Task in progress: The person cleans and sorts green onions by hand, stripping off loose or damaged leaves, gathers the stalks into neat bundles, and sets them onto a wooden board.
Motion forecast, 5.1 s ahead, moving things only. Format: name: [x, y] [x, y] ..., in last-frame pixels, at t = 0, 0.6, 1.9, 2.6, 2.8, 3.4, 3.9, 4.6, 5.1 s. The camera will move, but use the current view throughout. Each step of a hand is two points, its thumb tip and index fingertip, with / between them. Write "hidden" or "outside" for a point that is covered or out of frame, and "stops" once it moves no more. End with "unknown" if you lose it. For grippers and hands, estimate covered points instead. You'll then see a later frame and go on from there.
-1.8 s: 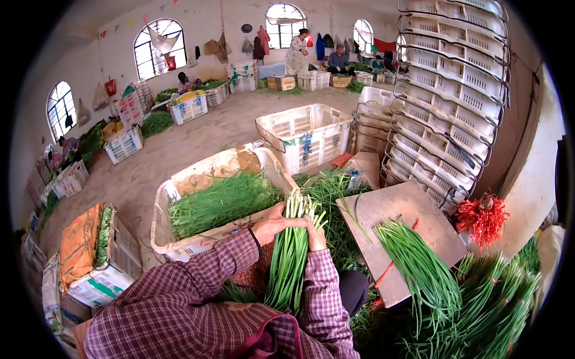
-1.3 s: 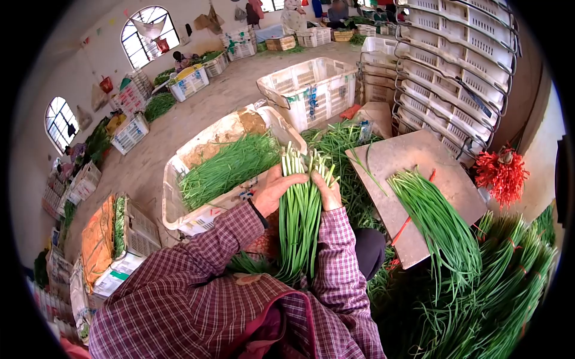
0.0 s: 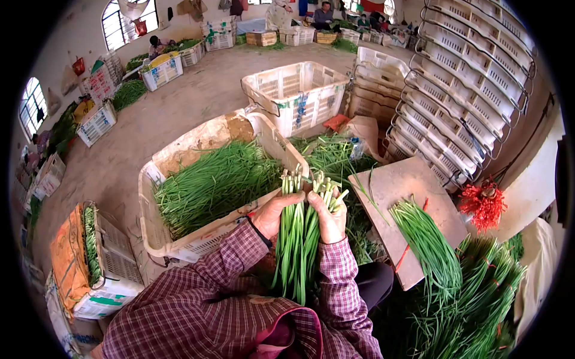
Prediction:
bunch of green onions: [301, 229] [290, 236] [299, 248] [292, 234] [271, 198] [254, 176] [261, 176] stops
left hand: [299, 193]/[310, 189] [301, 218]/[308, 200] [310, 239]/[317, 218] [300, 204]/[310, 196] [255, 134]/[262, 128] [221, 115]/[224, 107] [240, 124]/[246, 116] [252, 133]/[256, 124] [245, 129]/[248, 121]
right hand: [311, 194]/[317, 181] [298, 203]/[309, 179] [302, 212]/[301, 197] [305, 196]/[308, 162] [287, 224]/[301, 184] [344, 210]/[344, 206] [294, 217]/[296, 213] [306, 210]/[308, 205] [400, 206]/[400, 209]

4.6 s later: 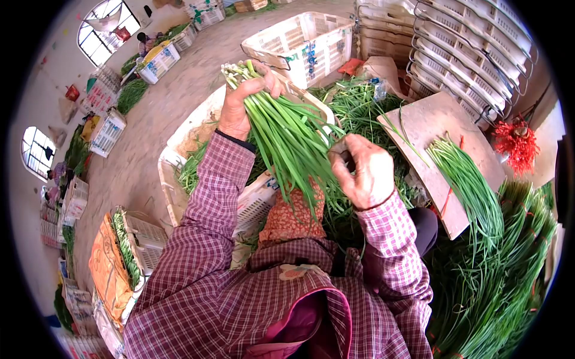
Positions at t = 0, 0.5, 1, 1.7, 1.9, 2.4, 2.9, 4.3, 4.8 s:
bunch of green onions: [280, 127] [279, 133] [252, 96] [287, 189] [279, 188] [282, 195] [283, 196] [276, 198] [277, 198]
left hand: [256, 80]/[259, 70] [249, 80]/[250, 70] [208, 38]/[208, 26] [327, 235]/[328, 231] [327, 245]/[328, 241] [326, 245]/[329, 242] [324, 247]/[325, 243] [328, 249]/[320, 249] [329, 248]/[319, 249]
right hand: [339, 158]/[341, 151] [453, 140]/[453, 143] [383, 168]/[384, 165] [362, 202]/[363, 200] [343, 201]/[347, 201] [314, 186]/[315, 184] [301, 158]/[306, 156] [275, 149]/[280, 144] [276, 146]/[280, 144]

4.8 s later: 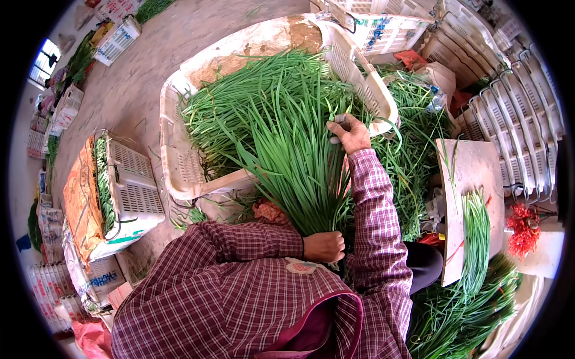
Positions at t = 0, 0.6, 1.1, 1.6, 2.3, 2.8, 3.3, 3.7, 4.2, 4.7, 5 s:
left hand: [337, 253]/[329, 251] [337, 252]/[329, 252] [338, 255]/[333, 251] [331, 265]/[332, 261] [330, 262]/[333, 259] [330, 262]/[333, 258] [333, 264]/[335, 259] stops
right hand: [328, 125]/[332, 122] [356, 119]/[360, 120] [383, 128]/[387, 128] [418, 146]/[420, 150] [354, 154]/[364, 154] [360, 147]/[369, 146] [409, 136]/[413, 144] [365, 166]/[366, 163] [334, 164]/[339, 161] [363, 161]/[365, 156] [336, 167]/[340, 158]

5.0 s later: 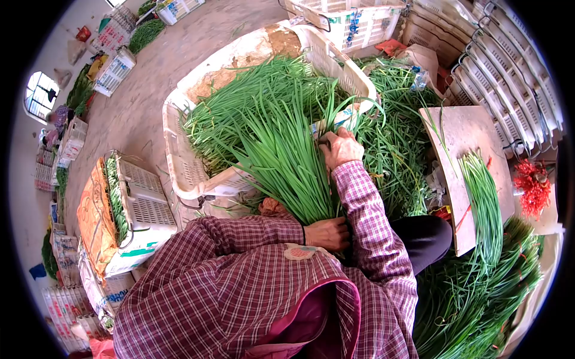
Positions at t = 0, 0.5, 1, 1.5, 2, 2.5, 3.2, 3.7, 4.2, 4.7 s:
bunch of green onions: [295, 169] [296, 167] [299, 165] [353, 49] [380, 84] [428, 118] [416, 164] [392, 155] [379, 170] [365, 176]
left hand: [338, 246]/[341, 241] [336, 246]/[339, 241] [342, 242]/[343, 240] outside outside [451, 53]/[450, 49] [452, 78]/[462, 94] [423, 78]/[428, 81] [416, 105]/[418, 102] [398, 122]/[399, 115]
right hand: [322, 147]/[325, 139] [331, 143]/[334, 139] [375, 120]/[372, 120] [437, 151]/[434, 151] [504, 187]/[503, 176] [382, 138]/[457, 85] [414, 169]/[374, 137] [441, 137]/[443, 131] [419, 142]/[426, 135] [446, 143]/[453, 146]

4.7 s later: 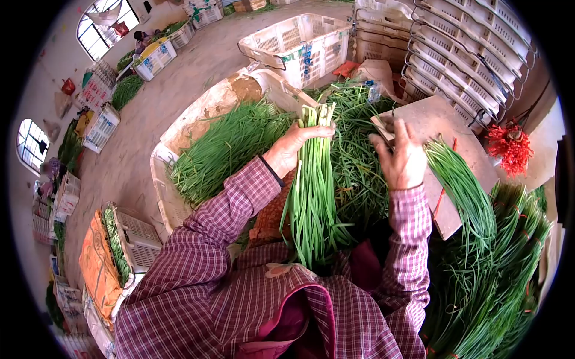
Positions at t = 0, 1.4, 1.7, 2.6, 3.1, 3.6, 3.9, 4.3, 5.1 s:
bunch of green onions: [314, 184] [315, 188] [313, 190] [307, 194] [309, 192] [305, 147] [316, 138] [330, 144] [318, 166]
left hand: [330, 131]/[333, 126] [326, 134]/[331, 127] [330, 144]/[332, 137] [315, 146]/[324, 140] [318, 144]/[321, 134] [297, 102]/[307, 100] [290, 92]/[298, 92] [257, 81]/[264, 72] [276, 131]/[330, 113]
right hand: [374, 134]/[382, 134] [340, 120]/[347, 125] [340, 121]/[346, 122] [404, 84]/[394, 82] [327, 126]/[327, 125] [287, 169]/[321, 114] [318, 156]/[332, 113] [330, 165]/[342, 130] [320, 186]/[298, 181]

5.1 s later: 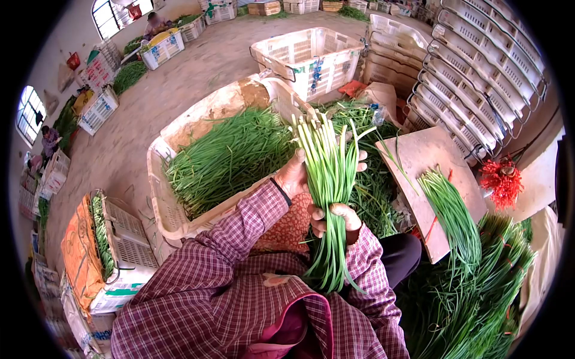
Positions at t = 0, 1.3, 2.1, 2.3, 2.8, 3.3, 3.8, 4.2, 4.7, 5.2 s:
bunch of green onions: [332, 188] [411, 157] [396, 169] [391, 173] [393, 182] stops
left hand: [303, 151]/[350, 139] [380, 133]/[363, 112] [368, 148]/[356, 132] [355, 147]/[350, 140] [355, 154]/[361, 149] [359, 166]/[352, 154] [356, 158]/[358, 153] [365, 162]/[361, 153] [365, 171]/[361, 163] [360, 166]/[361, 160]
right hand: [331, 207]/[308, 199] [413, 177]/[428, 135] [402, 188]/[411, 151] [396, 192]/[406, 156] [397, 202]/[409, 166] stops

